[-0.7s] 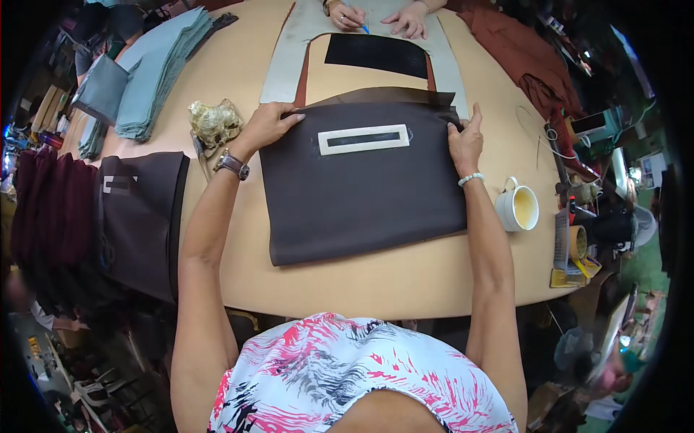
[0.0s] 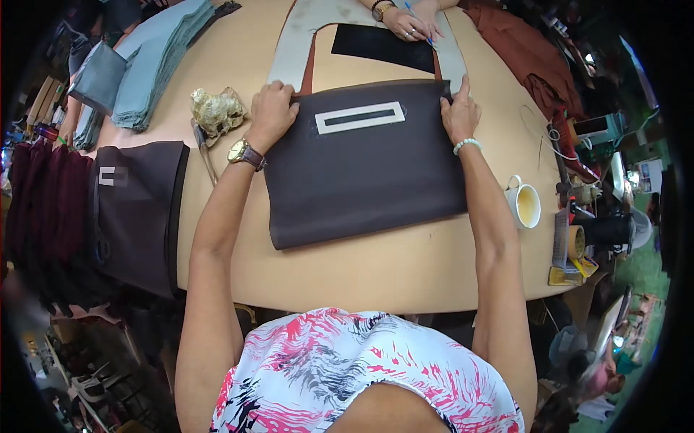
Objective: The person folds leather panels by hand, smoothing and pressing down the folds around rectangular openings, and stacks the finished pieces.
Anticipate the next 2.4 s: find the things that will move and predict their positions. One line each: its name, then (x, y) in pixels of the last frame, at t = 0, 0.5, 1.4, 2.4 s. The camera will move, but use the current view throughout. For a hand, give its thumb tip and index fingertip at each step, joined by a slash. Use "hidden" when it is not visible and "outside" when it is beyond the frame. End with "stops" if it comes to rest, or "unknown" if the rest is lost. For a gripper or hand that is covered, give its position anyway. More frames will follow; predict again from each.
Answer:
dark brown folded leather panel with rectangular opening: (364, 162) (370, 177) (382, 198) (349, 189)
left hand: (299, 105)/(293, 88) (380, 275)/(381, 228) (261, 267)/(272, 252) (253, 199)/(256, 181)
right hand: (442, 98)/(468, 76) (383, 262)/(401, 222) (478, 211)/(504, 190) (432, 142)/(467, 117)

